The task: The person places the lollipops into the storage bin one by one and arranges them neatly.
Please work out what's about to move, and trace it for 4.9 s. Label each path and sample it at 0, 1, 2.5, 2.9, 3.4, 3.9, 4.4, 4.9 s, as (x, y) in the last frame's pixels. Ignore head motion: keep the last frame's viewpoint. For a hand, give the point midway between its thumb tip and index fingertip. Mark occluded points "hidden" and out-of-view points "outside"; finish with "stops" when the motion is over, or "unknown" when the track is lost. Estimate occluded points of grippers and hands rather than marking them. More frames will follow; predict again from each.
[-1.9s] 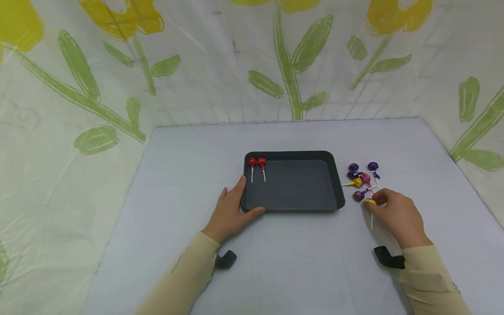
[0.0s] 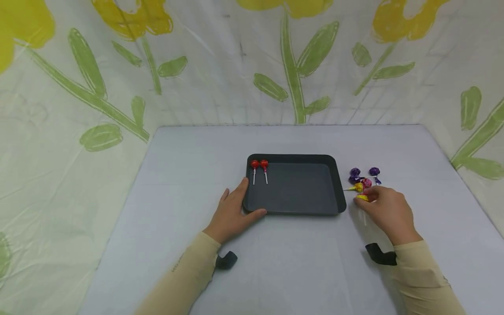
yellow lollipop: (362, 200) (348, 186) (319, 174) (311, 172) (303, 170) (298, 167) (292, 164) (284, 162)
right hand: (356, 199) (342, 185) (314, 173) (307, 171) (298, 169) (293, 166) (287, 162) (279, 159)

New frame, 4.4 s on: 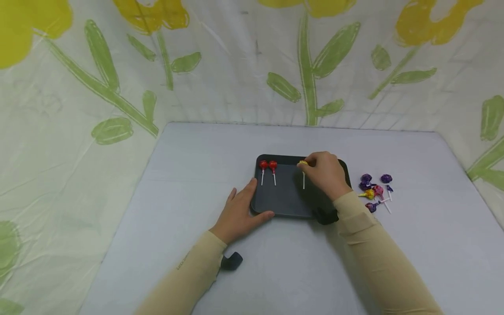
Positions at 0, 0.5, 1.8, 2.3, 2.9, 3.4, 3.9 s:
yellow lollipop: (303, 166) (295, 164) (283, 166) stops
right hand: (298, 164) (290, 161) (279, 164) (278, 165) (279, 164) (284, 164) (289, 165)

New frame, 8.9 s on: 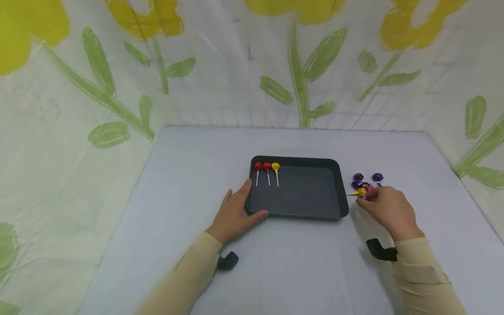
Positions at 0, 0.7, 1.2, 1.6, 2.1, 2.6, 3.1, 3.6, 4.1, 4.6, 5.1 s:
purple lollipop: (364, 198) (354, 185) (335, 175) (322, 167) (312, 163) (301, 163) (293, 165) (287, 167) stops
right hand: (359, 202) (348, 188) (330, 178) (318, 169) (307, 164) (295, 164) (288, 166) stops

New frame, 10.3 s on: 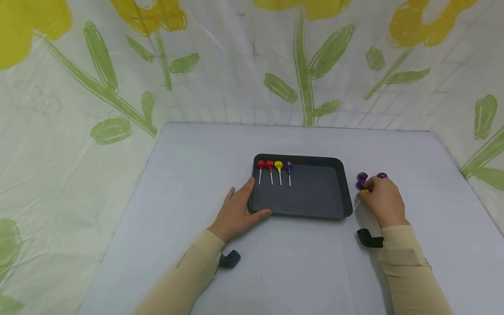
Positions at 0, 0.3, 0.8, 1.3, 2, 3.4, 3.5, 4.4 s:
yellow lollipop: (365, 192) (364, 194) (363, 195) (360, 191) (358, 181) (337, 170) (334, 169) (321, 167)
right hand: (361, 191) (362, 192) (360, 193) (358, 190) (355, 179) (334, 168) (331, 167) (317, 166)

